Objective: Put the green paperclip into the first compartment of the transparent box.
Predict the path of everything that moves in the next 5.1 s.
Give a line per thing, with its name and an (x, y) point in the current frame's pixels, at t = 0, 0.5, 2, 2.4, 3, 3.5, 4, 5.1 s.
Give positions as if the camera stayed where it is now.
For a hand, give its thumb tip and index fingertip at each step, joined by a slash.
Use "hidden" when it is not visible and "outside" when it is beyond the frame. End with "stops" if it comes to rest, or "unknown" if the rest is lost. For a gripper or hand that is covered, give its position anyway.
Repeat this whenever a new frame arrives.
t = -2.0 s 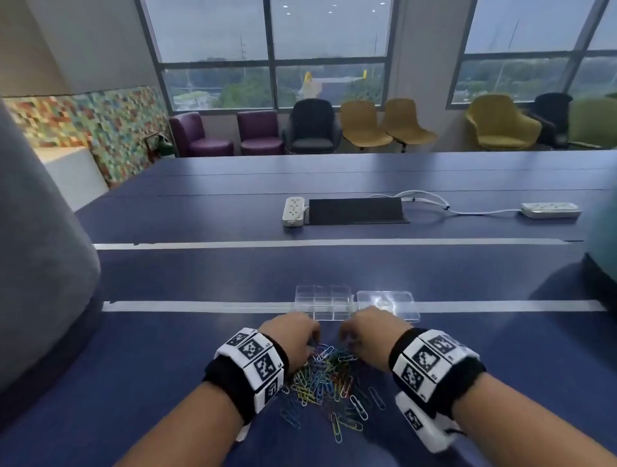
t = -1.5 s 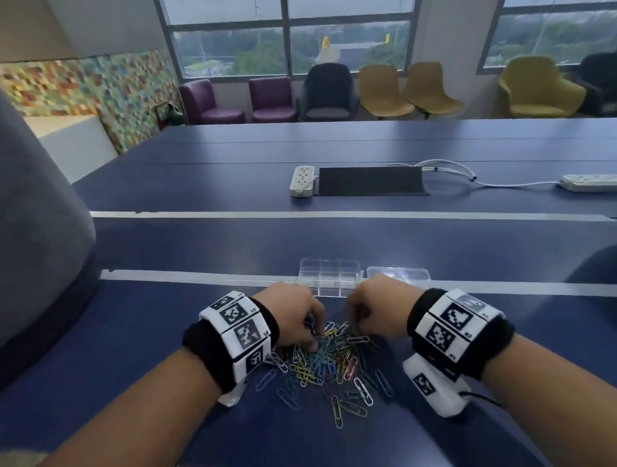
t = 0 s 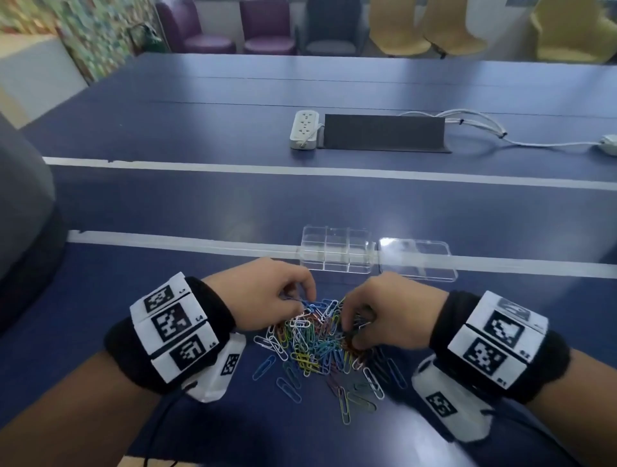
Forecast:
left hand: (308, 303)/(318, 302) (319, 336)/(332, 326) (302, 246)/(305, 247) (307, 298)/(304, 298) (320, 318)/(320, 315) (336, 317)/(339, 312) (316, 311)/(309, 311) (267, 289)/(294, 288)
right hand: (347, 339)/(337, 326) (342, 319)/(343, 325) (321, 220)/(297, 208) (348, 266)/(335, 271) (349, 300)/(343, 294) (364, 299)/(350, 307) (364, 300)/(344, 304) (317, 320)/(323, 323)

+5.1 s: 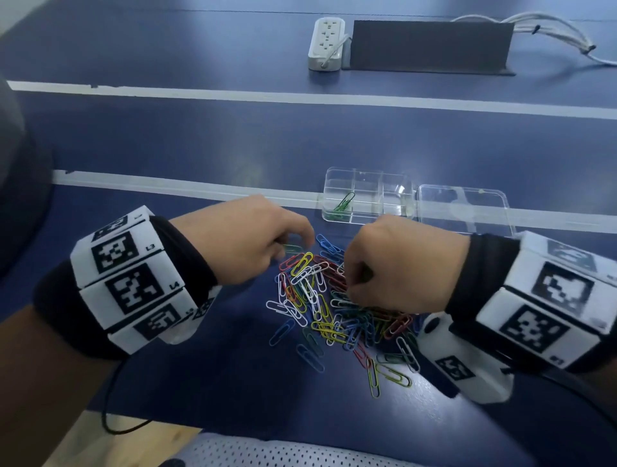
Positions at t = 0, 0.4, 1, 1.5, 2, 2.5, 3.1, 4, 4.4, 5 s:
left hand: (284, 245)/(316, 244) (297, 286)/(296, 284) (322, 272)/(334, 271) (313, 253)/(307, 256) (326, 180)/(328, 188) (330, 212)/(324, 215) (332, 205)/(350, 188) (342, 249)/(339, 245) (355, 306)/(365, 295) (341, 261)/(343, 267)
right hand: (344, 284)/(351, 287) (354, 274)/(365, 278) (352, 272)/(335, 259) (354, 207)/(330, 216) (358, 165)/(319, 147) (361, 213)/(351, 225) (371, 230)/(369, 236) (365, 238)/(354, 239) (383, 245)/(380, 249) (402, 302)/(391, 301)

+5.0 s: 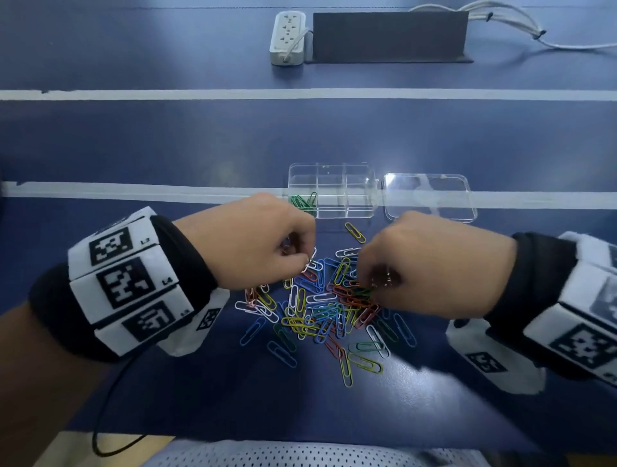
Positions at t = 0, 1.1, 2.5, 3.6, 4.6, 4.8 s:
left hand: (306, 254)/(309, 260) (310, 332)/(301, 306) (292, 316)/(301, 316) (275, 287)/(268, 277) (296, 189)/(308, 175) (290, 196)/(305, 180)
right hand: (368, 291)/(358, 290) (325, 316)/(333, 303) (374, 328)/(347, 328) (324, 183)/(311, 195) (311, 156)/(292, 143) (312, 165)/(293, 147)

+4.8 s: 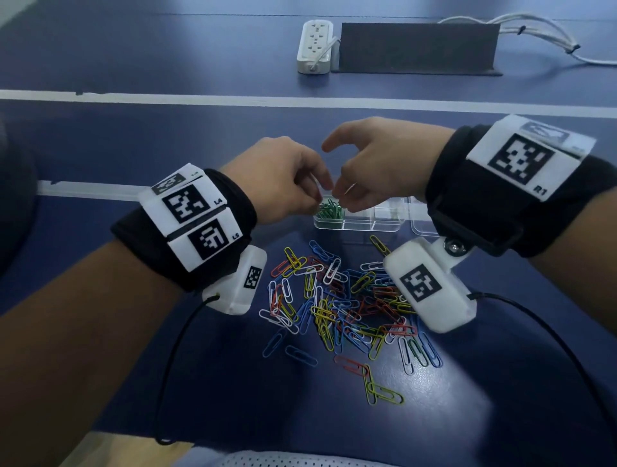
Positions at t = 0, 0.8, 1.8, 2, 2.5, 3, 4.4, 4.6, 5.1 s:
bunch of green paperclips: hidden hidden hidden hidden (328, 335) (336, 342) hidden hidden (346, 248)
left hand: (318, 209)/(334, 193) (314, 247)/(314, 249) (360, 337)/(348, 325) (352, 332)/(348, 324) (346, 328)/(341, 323) (343, 331)/(335, 326) (399, 280)/(366, 277) (387, 272)/(366, 276) (362, 260)/(366, 261)
right hand: (343, 179)/(322, 159) (348, 190)/(315, 198) (409, 357)/(417, 342) (421, 331)/(432, 334) (418, 345)/(444, 339) (429, 297)/(446, 297) (414, 286)/(425, 286) (426, 274)/(432, 272) (432, 260)/(437, 271)

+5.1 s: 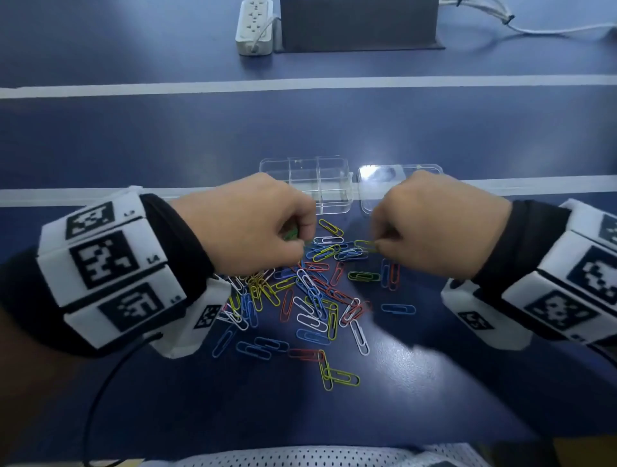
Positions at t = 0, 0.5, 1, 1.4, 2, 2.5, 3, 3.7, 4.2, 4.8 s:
bunch of green paperclips: (290, 233) (277, 205) (275, 197) hidden hidden hidden hidden hidden hidden hidden
left hand: (306, 244)/(309, 244) (276, 207)/(298, 210) (271, 181)/(285, 155) (271, 192)/(286, 146) (254, 179)/(267, 130) (256, 179)/(273, 138) (243, 230)/(245, 224) (228, 275)/(219, 269) (225, 270)/(222, 252) (211, 266)/(216, 265)
right hand: (377, 236)/(384, 247) (354, 274)/(356, 277) (317, 205)/(306, 210) (288, 179)/(277, 172) (282, 160)/(247, 153) (292, 170)/(261, 186) (274, 201)/(275, 213) (266, 226)/(276, 226) (312, 216)/(296, 225) (320, 249)/(321, 255)

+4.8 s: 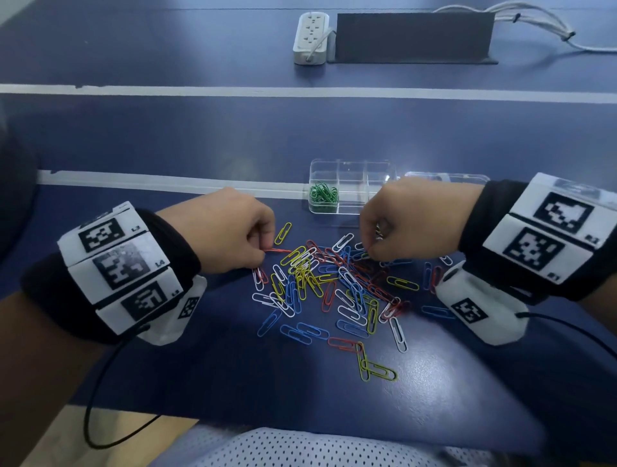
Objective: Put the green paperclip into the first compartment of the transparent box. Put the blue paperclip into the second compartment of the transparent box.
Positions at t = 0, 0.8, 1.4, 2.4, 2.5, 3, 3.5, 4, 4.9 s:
bunch of blue paperclips: (380, 231) (382, 237) (384, 241) (365, 173) (356, 167) (325, 175) stops
left hand: (262, 252)/(268, 252) (350, 246)/(361, 244) (337, 237)/(336, 242) (322, 145)/(340, 143) (316, 146)/(335, 148) (326, 148)/(337, 110) (317, 147)/(329, 114) (318, 192)/(318, 193) (300, 247)/(307, 239)
right hand: (366, 246)/(366, 251) (379, 240)/(385, 241) (366, 253)/(362, 255) (358, 160)/(344, 167) (350, 159)/(333, 158) (327, 141)/(324, 126) (329, 132)/(323, 124) (347, 161)/(329, 139) (335, 233)/(333, 245)

